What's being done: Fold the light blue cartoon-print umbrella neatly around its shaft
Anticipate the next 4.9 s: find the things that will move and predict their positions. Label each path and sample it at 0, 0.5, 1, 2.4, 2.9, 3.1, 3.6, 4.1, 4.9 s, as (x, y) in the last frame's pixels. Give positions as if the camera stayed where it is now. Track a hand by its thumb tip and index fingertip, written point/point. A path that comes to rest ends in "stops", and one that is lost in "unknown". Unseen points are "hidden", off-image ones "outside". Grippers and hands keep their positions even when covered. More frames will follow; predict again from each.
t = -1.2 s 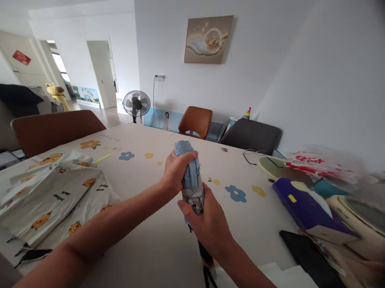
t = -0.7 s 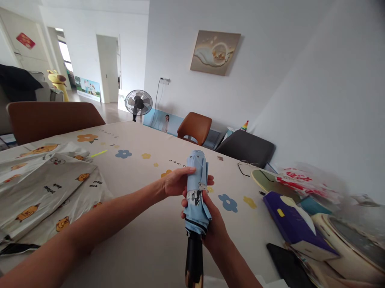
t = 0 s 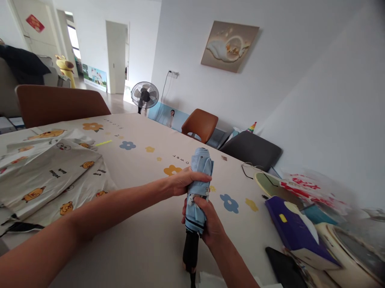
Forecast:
light blue folding umbrella: (197, 202) (190, 193) (192, 191) (187, 187) (184, 186) (190, 188) (200, 183) (197, 186) (195, 190)
left hand: (212, 178)/(208, 177) (194, 167)/(191, 167) (193, 168)/(200, 180) (193, 172)/(196, 177) (191, 167)/(193, 177) (192, 166)/(193, 172) (193, 172)/(194, 171) (195, 175)/(201, 177) (200, 188)/(206, 176)
right hand: (194, 196)/(187, 202) (186, 199)/(197, 185) (197, 191)/(189, 190) (198, 197)/(197, 183) (192, 194)/(194, 186) (184, 197)/(195, 187) (198, 197)/(197, 195) (199, 201)/(194, 200) (206, 186)/(208, 185)

